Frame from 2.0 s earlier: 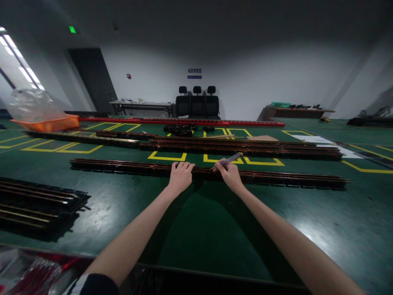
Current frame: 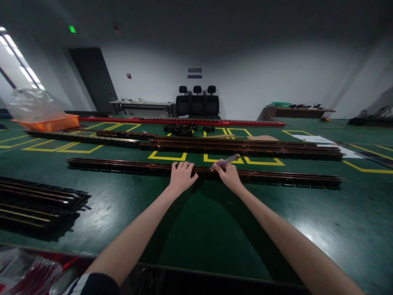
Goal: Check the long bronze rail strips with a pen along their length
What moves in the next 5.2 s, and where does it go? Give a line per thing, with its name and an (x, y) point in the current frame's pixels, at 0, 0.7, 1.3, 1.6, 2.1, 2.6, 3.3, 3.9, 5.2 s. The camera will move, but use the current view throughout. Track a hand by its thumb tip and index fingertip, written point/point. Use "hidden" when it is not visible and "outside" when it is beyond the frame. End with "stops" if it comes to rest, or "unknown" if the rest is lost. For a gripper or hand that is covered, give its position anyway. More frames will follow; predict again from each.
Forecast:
long black rail with bronze strips: (204, 172) (198, 171) (196, 172) (196, 172) (196, 172) (195, 172) (192, 172) (192, 172) (182, 170)
left hand: (197, 172)/(194, 167) (192, 170)/(195, 166) (190, 171)/(195, 165) (190, 171)/(194, 165) (190, 171)/(194, 165) (189, 171)/(195, 166) (198, 173)/(194, 167) (199, 172)/(195, 166) (191, 170)/(195, 165)

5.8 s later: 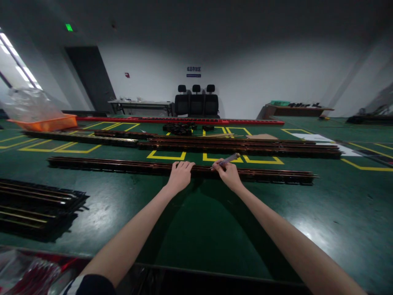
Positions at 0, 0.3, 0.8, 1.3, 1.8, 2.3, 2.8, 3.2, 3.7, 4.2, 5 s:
long black rail with bronze strips: (181, 170) (181, 170) (177, 170) (178, 169) (178, 170) (177, 170) (175, 170) (173, 169) (171, 168) (170, 169) (167, 169)
left hand: (188, 170)/(195, 165) (189, 170)/(195, 165) (187, 170)/(193, 165) (194, 172)/(194, 166) (198, 172)/(193, 166) (197, 172)/(195, 165) (195, 171)/(195, 165) (192, 170)/(195, 164) (191, 170)/(195, 164) stops

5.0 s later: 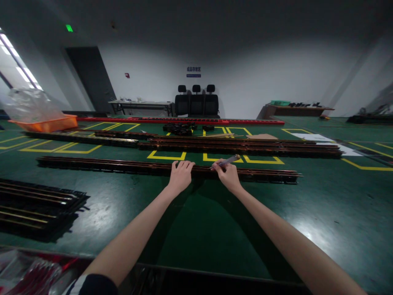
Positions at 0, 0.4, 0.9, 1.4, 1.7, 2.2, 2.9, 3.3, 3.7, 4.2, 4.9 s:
long black rail with bronze strips: (168, 169) (168, 169) (166, 169) (165, 169) (165, 169) (163, 168) (158, 168) stops
left hand: (188, 170)/(195, 165) (188, 170)/(195, 165) (187, 170)/(195, 165) (196, 172)/(194, 166) (199, 172)/(194, 166) (195, 171)/(194, 164) (190, 170)/(194, 165) (190, 170)/(194, 165) (190, 170)/(195, 165) (188, 170)/(195, 164) (198, 173)/(194, 166)

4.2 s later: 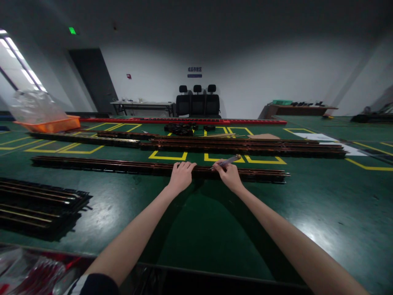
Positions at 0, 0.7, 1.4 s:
left hand: (189, 170)/(196, 164) (199, 173)/(195, 166) (201, 172)/(196, 166)

